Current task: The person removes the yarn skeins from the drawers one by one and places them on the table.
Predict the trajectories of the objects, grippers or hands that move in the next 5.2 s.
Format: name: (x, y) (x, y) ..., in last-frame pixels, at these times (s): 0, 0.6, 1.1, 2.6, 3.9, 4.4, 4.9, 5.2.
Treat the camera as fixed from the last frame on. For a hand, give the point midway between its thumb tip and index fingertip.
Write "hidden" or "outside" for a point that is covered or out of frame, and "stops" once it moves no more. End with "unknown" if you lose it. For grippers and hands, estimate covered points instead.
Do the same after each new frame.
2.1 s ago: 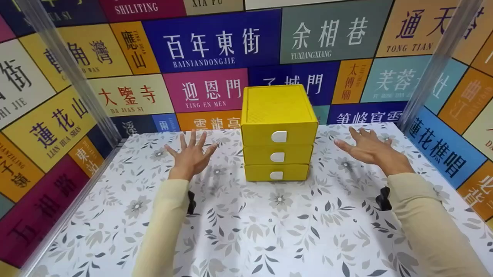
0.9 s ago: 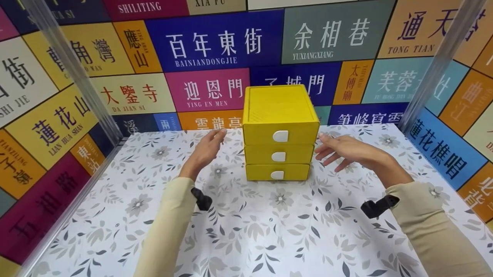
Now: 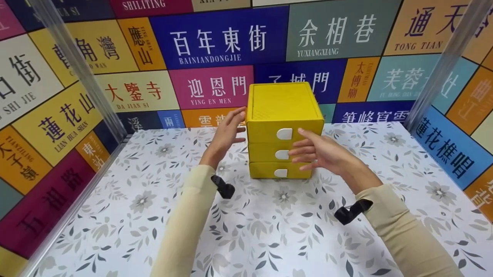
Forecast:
yellow top drawer with white handle: (284, 132) (284, 132) (285, 131) (288, 137) (289, 143) (291, 146) stops
left hand: (250, 107) (254, 106) (256, 108) (258, 109) stops
right hand: (300, 135) (293, 132) (289, 131) (293, 139) (295, 151) (296, 157) (296, 162) (297, 166)

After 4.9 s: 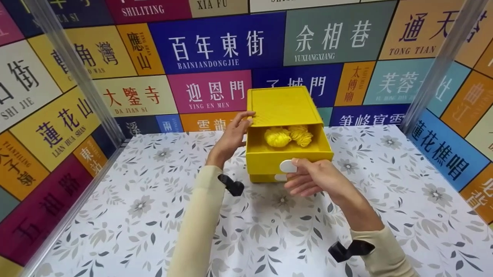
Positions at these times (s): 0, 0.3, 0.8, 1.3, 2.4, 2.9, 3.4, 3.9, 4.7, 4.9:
small round yellow yarn skein: (277, 138) (277, 138) (277, 138) (277, 138) (277, 138) (277, 138) (277, 138) (279, 150) (285, 140) (294, 132)
right hand: (294, 165) (295, 169) (298, 176) (300, 183) (309, 164) (291, 136) (282, 129) (278, 142) (284, 136) (293, 129)

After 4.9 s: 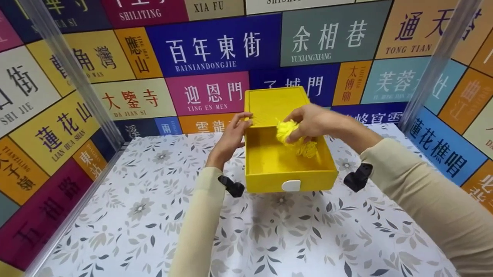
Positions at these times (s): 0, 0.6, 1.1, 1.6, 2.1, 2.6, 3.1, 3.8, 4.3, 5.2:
small round yellow yarn skein: (289, 132) (324, 117) (342, 118) (357, 137) (357, 155) (354, 163) stops
right hand: (290, 129) (321, 113) (341, 113) (358, 131) (362, 149) (359, 158) (362, 149) (350, 115) (332, 108) (298, 130)

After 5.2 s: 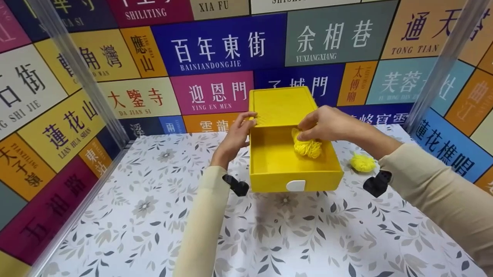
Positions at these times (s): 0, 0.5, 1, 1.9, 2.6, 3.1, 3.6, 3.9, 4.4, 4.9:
long yellow yarn skein: (307, 145) (306, 144) (305, 151) (303, 145) (319, 129) (347, 125) (367, 127) (380, 136) (393, 147) (393, 159)
right hand: (303, 130) (301, 140) (303, 149) (303, 142) (321, 124) (347, 119) (370, 121) (382, 127) (397, 140) (399, 153)

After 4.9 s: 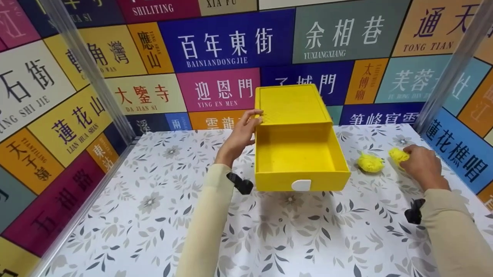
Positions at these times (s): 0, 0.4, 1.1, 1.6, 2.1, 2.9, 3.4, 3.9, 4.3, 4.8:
long yellow yarn skein: (403, 159) (397, 163) (394, 167) stops
right hand: (408, 154) (398, 157) (404, 124) (393, 114) (367, 130) (327, 173) (312, 187) (304, 184) (301, 182) (301, 176)

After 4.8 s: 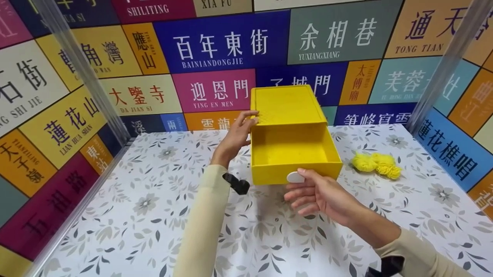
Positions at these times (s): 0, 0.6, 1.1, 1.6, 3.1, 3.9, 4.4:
yellow top drawer with white handle: (295, 155) (294, 152) (293, 149) (292, 146) (289, 135) stops
right hand: (296, 176) (295, 168) (295, 160) (294, 152) (289, 135) (301, 155) (293, 156)

